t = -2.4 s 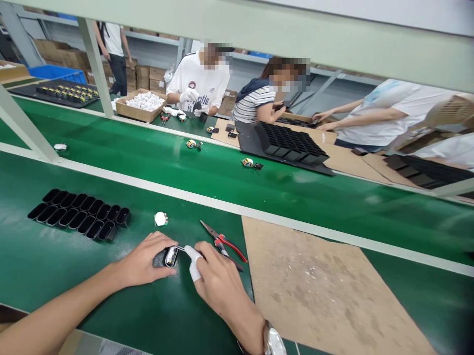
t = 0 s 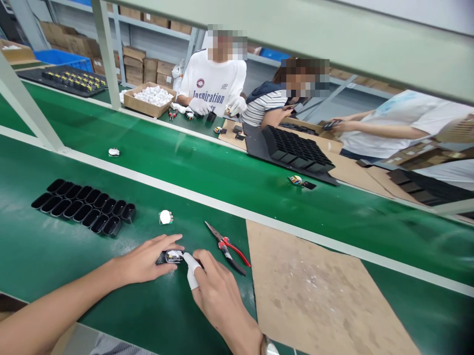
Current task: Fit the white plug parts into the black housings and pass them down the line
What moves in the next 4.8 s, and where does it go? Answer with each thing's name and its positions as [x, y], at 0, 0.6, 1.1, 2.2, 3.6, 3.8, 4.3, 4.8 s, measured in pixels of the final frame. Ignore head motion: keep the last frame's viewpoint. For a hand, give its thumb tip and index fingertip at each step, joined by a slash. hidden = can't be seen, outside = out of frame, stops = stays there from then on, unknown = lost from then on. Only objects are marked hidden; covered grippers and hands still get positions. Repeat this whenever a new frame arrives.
black housing with white insert: [170, 257] [173, 256] [174, 256] [173, 255] [217, 256] [244, 218] [208, 173] [223, 185]
metal tweezers: [185, 257] [193, 261] [193, 259] [193, 255] [215, 260] [234, 265] stops
white plug part: [113, 152] [113, 152] [113, 152] [113, 152] [113, 152] [113, 152] [113, 152] [226, 186]
left hand: [174, 266]/[184, 235] [172, 263]/[184, 235] [172, 262]/[184, 235] [172, 264]/[184, 240] [174, 244]/[176, 240] [172, 203]/[174, 189] [176, 171]/[174, 159] [220, 189]/[219, 181]
right hand: [205, 273]/[193, 278] [219, 283]/[206, 290] [210, 271]/[199, 273] [212, 267]/[199, 260] [202, 256]/[199, 249] [213, 261]/[200, 246] [213, 263]/[206, 250] [221, 264]/[207, 248]

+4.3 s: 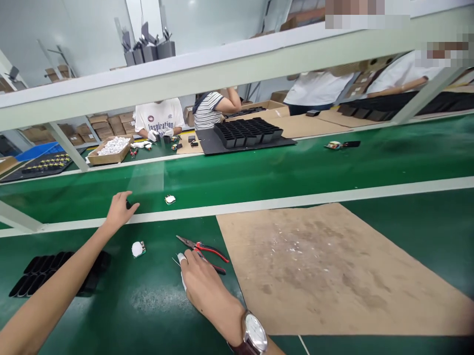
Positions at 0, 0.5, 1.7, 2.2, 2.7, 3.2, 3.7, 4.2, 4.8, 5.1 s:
black housing: hidden hidden [100, 258] [137, 269] [138, 278] [140, 281] stops
white plug part: [170, 199] [181, 200] [166, 276] [167, 280] [168, 285] [164, 283] stops
left hand: [138, 205]/[135, 195] [185, 202]/[183, 195] [105, 268]/[104, 274] [138, 281]/[135, 286] [140, 291]/[138, 260] [142, 287]/[141, 258] stops
right hand: [194, 278]/[182, 268] [197, 275]/[181, 265] [154, 284]/[147, 272] [164, 286]/[149, 276] [162, 284]/[149, 265] [159, 286]/[143, 266] [158, 287]/[143, 264] [158, 286]/[144, 261] [157, 287]/[145, 264] [155, 288]/[146, 269]

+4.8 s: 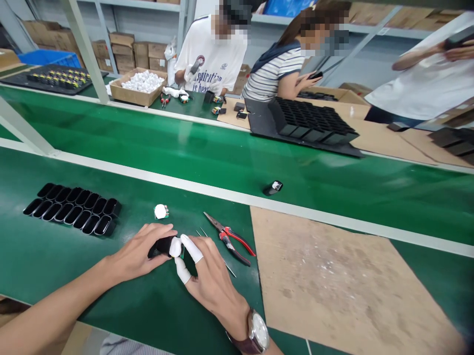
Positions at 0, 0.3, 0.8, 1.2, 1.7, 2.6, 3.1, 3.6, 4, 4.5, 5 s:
metal tweezers: [222, 260] [222, 260] [222, 260] [202, 239] [181, 250] [177, 254] [176, 254] [176, 249] [175, 250] [196, 250] [227, 264]
black housing: [164, 246] [163, 246] [160, 248] [160, 247] [162, 250] [162, 252] [161, 252] [162, 251] [164, 252] [164, 251] [157, 253]
white plug part: [175, 247] [174, 246] [170, 245] [166, 243] [168, 249] [169, 252] [166, 249] [167, 250] [167, 251] [167, 249] [163, 250]
left hand: [166, 251]/[174, 226] [166, 251]/[175, 226] [166, 257]/[173, 232] [163, 256]/[171, 223] [170, 266]/[172, 230] [169, 268]/[174, 232] [160, 258]/[173, 228] stops
right hand: [184, 257]/[180, 235] [182, 258]/[178, 238] [173, 263]/[170, 251] [210, 253]/[204, 240] [202, 267]/[191, 267] [201, 272]/[189, 279] [202, 272]/[190, 278] [199, 265]/[188, 271] [198, 266]/[186, 271] [215, 262]/[202, 251] [173, 263]/[161, 247]

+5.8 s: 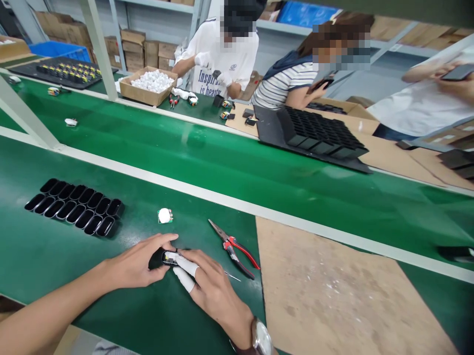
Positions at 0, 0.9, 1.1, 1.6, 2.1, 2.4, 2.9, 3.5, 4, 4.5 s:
metal tweezers: [232, 275] [200, 245] [201, 244] [218, 251] stops
black housing: [161, 258] [173, 262] [181, 266] [219, 288] [225, 298] hidden [197, 172] [238, 176] stops
white plug part: [170, 256] [179, 262] [185, 265] [208, 277] [279, 313] hidden [199, 169] [240, 174] stops
black housing: [107, 227] [107, 227] [107, 227] [107, 227] [107, 227] [107, 227] [107, 227] [107, 227] [107, 227] [119, 235]
white plug part: [71, 122] [71, 122] [71, 122] [71, 122] [71, 122] [71, 122] [71, 122] [143, 140] [162, 159] [177, 264]
left hand: [165, 265]/[178, 237] [165, 266]/[174, 263] [166, 263]/[173, 264] [160, 224]/[157, 226] [165, 235]/[156, 237] [169, 216]/[166, 206] [164, 162]/[162, 155] [145, 145]/[143, 138] [168, 164]/[172, 153] [157, 251]/[166, 223]
right hand: [183, 271]/[175, 258] [213, 257]/[200, 251] [211, 251]/[201, 246] [193, 263]/[182, 251] [198, 262]/[186, 265] [212, 250]/[206, 245] [194, 259]/[186, 254] [175, 264]/[176, 255] [188, 263]/[182, 256] [194, 261]/[186, 252]

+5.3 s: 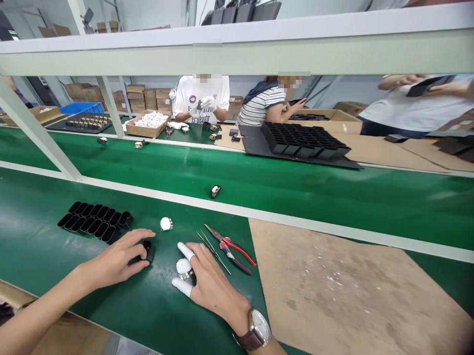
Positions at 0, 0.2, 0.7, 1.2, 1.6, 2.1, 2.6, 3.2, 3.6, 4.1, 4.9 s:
black housing: [147, 252] [155, 252] [168, 243] [166, 248] [165, 251] [164, 251] [167, 255] [169, 257] [170, 257] [170, 259] [170, 262]
white plug part: [184, 266] [186, 262] [187, 259] [187, 255] [186, 255] [188, 250] [178, 254] [178, 255] [178, 255] [175, 257] [173, 258]
left hand: [144, 259]/[142, 262] [156, 263]/[155, 264] [171, 253]/[169, 253] [170, 261]/[173, 236] [169, 255]/[176, 233] [172, 265]/[173, 244] [178, 266]/[174, 244] [179, 270]/[176, 246] [178, 269]/[177, 247] [180, 273]/[180, 251] [181, 270]/[178, 262]
right hand: [182, 274]/[177, 249] [184, 273]/[178, 251] [188, 269]/[183, 248] [197, 262]/[186, 243] [195, 261]/[186, 244] [195, 258]/[192, 236] [187, 266]/[185, 240] [186, 265]/[184, 239] [189, 267]/[182, 243] [189, 268]/[183, 272] [177, 268]/[172, 250]

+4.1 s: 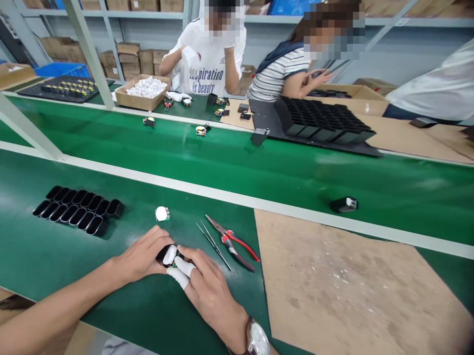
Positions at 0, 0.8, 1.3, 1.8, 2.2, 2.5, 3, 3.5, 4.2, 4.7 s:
metal tweezers: [215, 247] [215, 247] [215, 247] [215, 247] [201, 232] [195, 240] [181, 264] [178, 258] [174, 258] [195, 255]
left hand: [176, 271]/[176, 246] [177, 266]/[174, 258] [178, 267]/[172, 255] [177, 268]/[170, 257] [172, 271]/[177, 242] [166, 266]/[180, 242] [173, 284]/[171, 256] [175, 288]/[171, 257] [173, 288]/[174, 257] [170, 270]/[179, 259]
right hand: [186, 268]/[179, 272] [172, 266]/[167, 247] [177, 266]/[162, 251] [177, 267]/[165, 253] [209, 254]/[205, 237] [215, 256]/[199, 239] [208, 286]/[190, 277] [204, 279]/[189, 278] [202, 281]/[189, 287] [216, 273]/[200, 262]

